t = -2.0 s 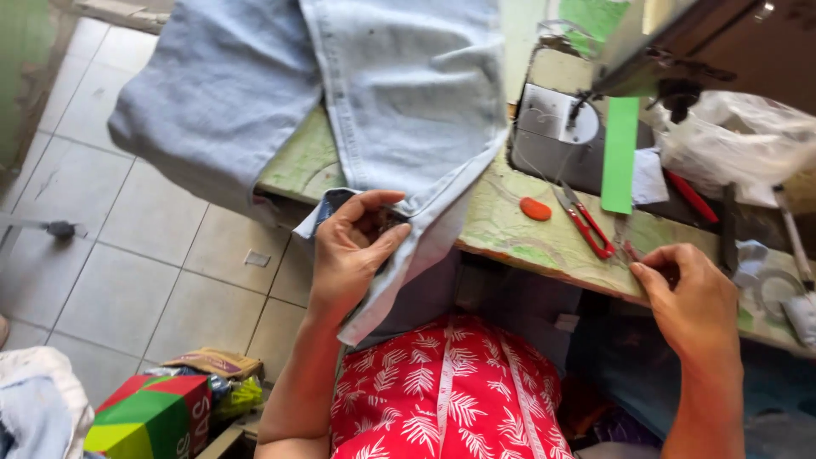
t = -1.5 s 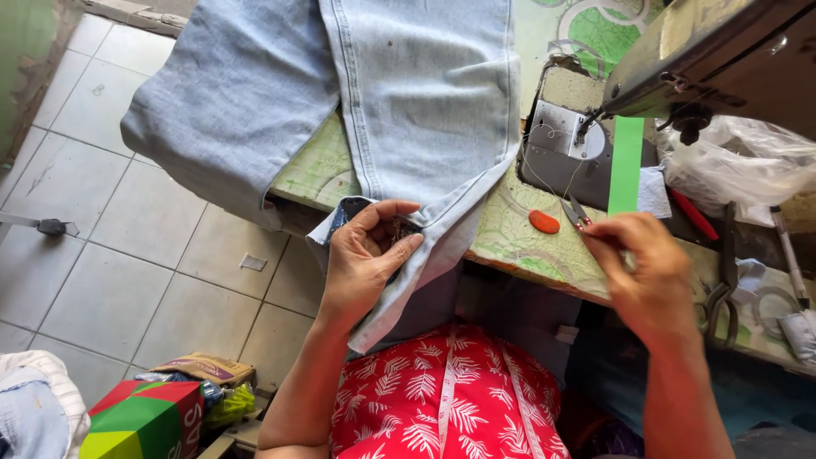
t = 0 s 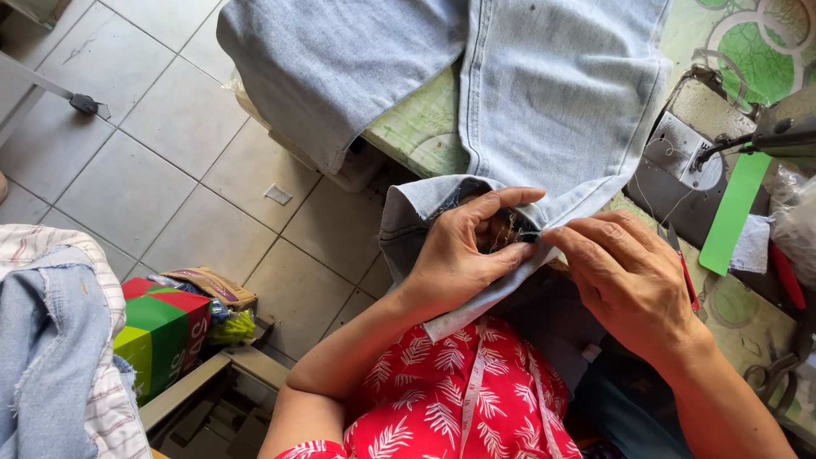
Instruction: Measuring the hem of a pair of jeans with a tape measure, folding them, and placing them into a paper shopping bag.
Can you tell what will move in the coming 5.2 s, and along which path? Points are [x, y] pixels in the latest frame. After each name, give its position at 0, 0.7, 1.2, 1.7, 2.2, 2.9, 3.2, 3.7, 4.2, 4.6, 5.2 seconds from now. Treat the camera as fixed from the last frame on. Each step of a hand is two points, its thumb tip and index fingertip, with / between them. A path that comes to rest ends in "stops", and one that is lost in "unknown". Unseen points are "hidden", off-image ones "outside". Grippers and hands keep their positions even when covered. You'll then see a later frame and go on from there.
light blue jeans: [529, 96] [529, 98] [531, 95] [528, 92] [523, 93] [521, 95] [522, 96] [523, 98] [523, 98] [525, 90] [526, 58]
small razor blade: [533, 235] [541, 237] [567, 203] [589, 174] [538, 224] [537, 229] hidden hidden hidden hidden [520, 174]
left hand: [532, 251]/[542, 196] [531, 258]/[543, 176] [532, 255]/[535, 167] [534, 226]/[539, 199] [534, 245]/[540, 198] [536, 250]/[543, 198] [536, 253]/[545, 197] [536, 255]/[546, 194] [531, 261]/[544, 187] [525, 260]/[536, 172] [510, 249]/[512, 183]
right hand: [567, 244]/[551, 232] [572, 249]/[558, 235] [587, 229]/[577, 226] [610, 175]/[608, 172] [570, 242]/[549, 228] [563, 239]/[550, 227] [547, 244]/[543, 229] [555, 248]/[544, 229] [562, 242]/[548, 228] [598, 212]/[571, 209] [525, 181]/[536, 188]

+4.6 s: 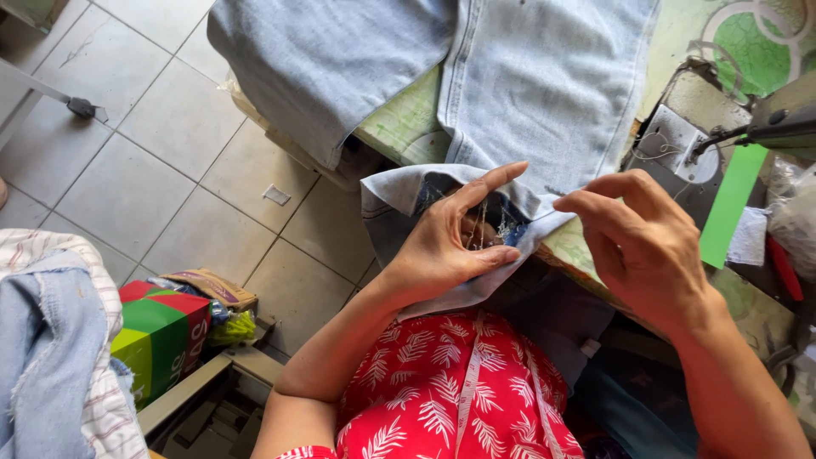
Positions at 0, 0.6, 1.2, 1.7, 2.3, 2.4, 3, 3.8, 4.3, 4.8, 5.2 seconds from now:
light blue jeans: [513, 87] [514, 54] [516, 73] [483, 60] [459, 73] [464, 73] [460, 78] [472, 82] [466, 93] [464, 105] [466, 106]
small razor blade: hidden [511, 171] [613, 104] [609, 92] [548, 141] [506, 185] [479, 206] [470, 223] [482, 215] [457, 240] [457, 245]
left hand: [517, 257]/[526, 169] [502, 246]/[503, 179] [506, 247]/[515, 203] [434, 201]/[431, 152] [454, 221]/[452, 168] [459, 224]/[460, 169] [463, 227]/[456, 163] [476, 238]/[473, 167] [462, 232]/[454, 188] [465, 250]/[457, 192] [468, 253]/[460, 192]
right hand: [588, 207]/[561, 205] [517, 177]/[528, 185] [612, 127]/[596, 122] [598, 126]/[591, 107] [560, 144]/[553, 154] [511, 200]/[532, 167] [504, 194]/[492, 196] [498, 233]/[489, 217] [506, 212]/[497, 211] [486, 246]/[473, 234] [486, 256]/[470, 241]

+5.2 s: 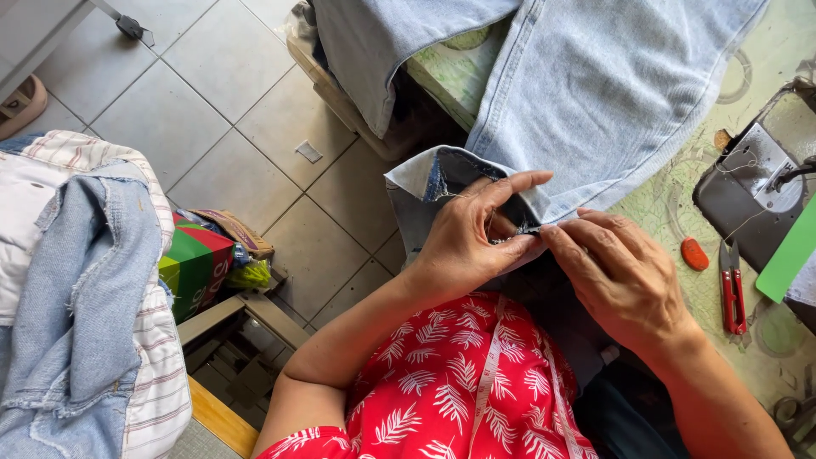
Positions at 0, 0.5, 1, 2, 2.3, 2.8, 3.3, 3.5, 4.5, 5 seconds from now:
light blue jeans: [576, 87] [578, 90] [579, 92] [579, 87] [575, 85] [568, 94] [572, 99] stops
small razor blade: [533, 231] hidden hidden [567, 167] [575, 164] [615, 176] [629, 190] [618, 219] [579, 222] [583, 222]
left hand: [537, 242]/[545, 177] [540, 244]/[554, 173] [542, 253]/[559, 168] [544, 245]/[551, 185] [565, 227]/[551, 185] [551, 233]/[543, 174] [577, 230]/[590, 202] [579, 235]/[592, 203] [578, 244]/[600, 202] [579, 251]/[603, 195]
right hand: [562, 248]/[549, 230] [568, 243]/[554, 229] [578, 243]/[566, 229] [567, 182]/[572, 180] [571, 182]/[574, 176] [606, 192]/[606, 190] [638, 205]/[626, 199] [638, 219]/[640, 220] [613, 229]/[597, 221] [620, 227]/[600, 221]

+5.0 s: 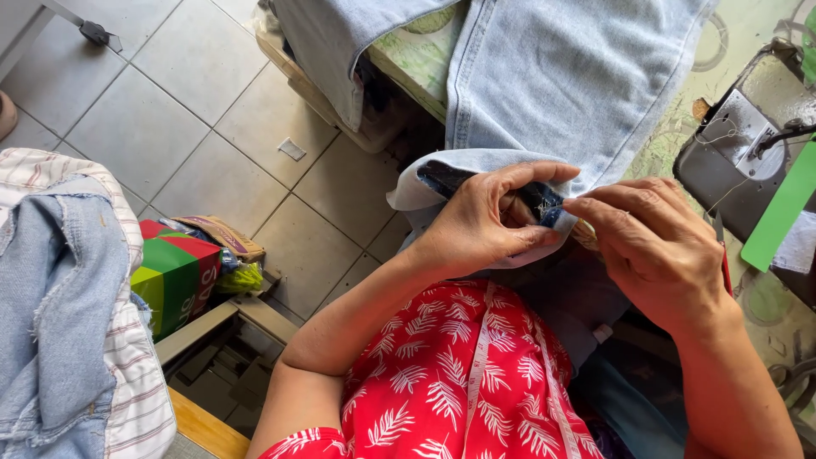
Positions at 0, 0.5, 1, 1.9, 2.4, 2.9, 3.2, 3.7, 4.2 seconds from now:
small razor blade: [558, 206] [563, 206] [567, 205] [567, 145] [609, 136] [620, 143] [607, 148] [616, 156] hidden
left hand: [557, 236]/[578, 176] [560, 244]/[580, 173] [557, 249]/[577, 166] [550, 218]/[559, 170] [534, 221]/[581, 171] [567, 212]/[587, 185] [581, 225]/[604, 199] [570, 210]/[581, 209] [567, 215]/[582, 180]
right hand: [594, 209]/[573, 204] [600, 202]/[579, 200] [602, 209]/[584, 200] [560, 161]/[571, 157] [629, 149]/[620, 147] [632, 152]/[634, 146] [617, 161]/[621, 154] [624, 168]/[628, 161] [618, 194]/[606, 193]

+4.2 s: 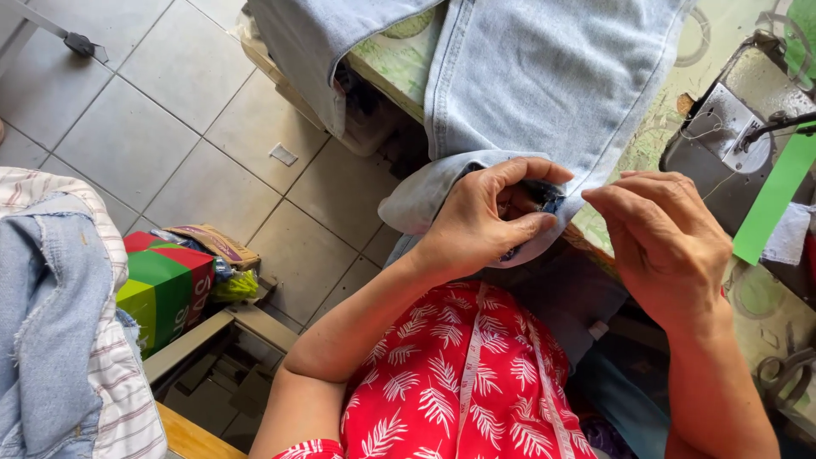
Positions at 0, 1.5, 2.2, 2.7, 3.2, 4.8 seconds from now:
light blue jeans: [520, 83] [523, 87] [530, 71] [530, 72] [504, 116] [558, 151]
left hand: [554, 217]/[569, 182] [551, 229]/[579, 169] [551, 236]/[579, 162] [545, 246]/[561, 168] [447, 304]/[477, 281] unknown
right hand: [605, 195]/[593, 194] [597, 206]/[581, 203] [590, 215]/[581, 204] [605, 199]/[595, 198] [720, 243]/[718, 236] [571, 303]/[584, 296]

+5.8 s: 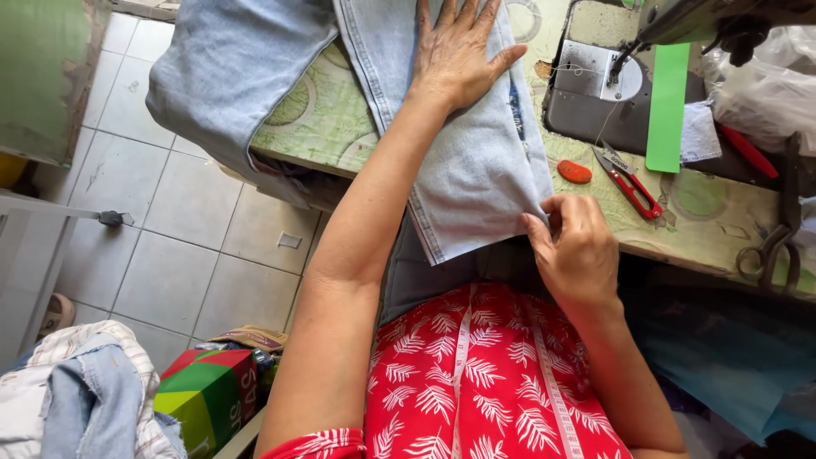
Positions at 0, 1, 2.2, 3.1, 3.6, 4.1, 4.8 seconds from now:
pink tape measure: [551, 382] [551, 382] [578, 404] [579, 303] [550, 324] [584, 405] [542, 304]
left hand: [521, 45]/outside [517, 91]/[504, 30] [535, 336]/[534, 335] [466, 176]/[453, 177] [481, 153]/[489, 131] [508, 244]/[519, 230] [461, 165]/[449, 170]
right hand: [528, 218]/[548, 210] [494, 315]/[488, 293] [558, 360]/[541, 346] [620, 324]/[601, 326] [605, 353]/[550, 332] [472, 321]/[460, 324] [569, 347]/[546, 332]

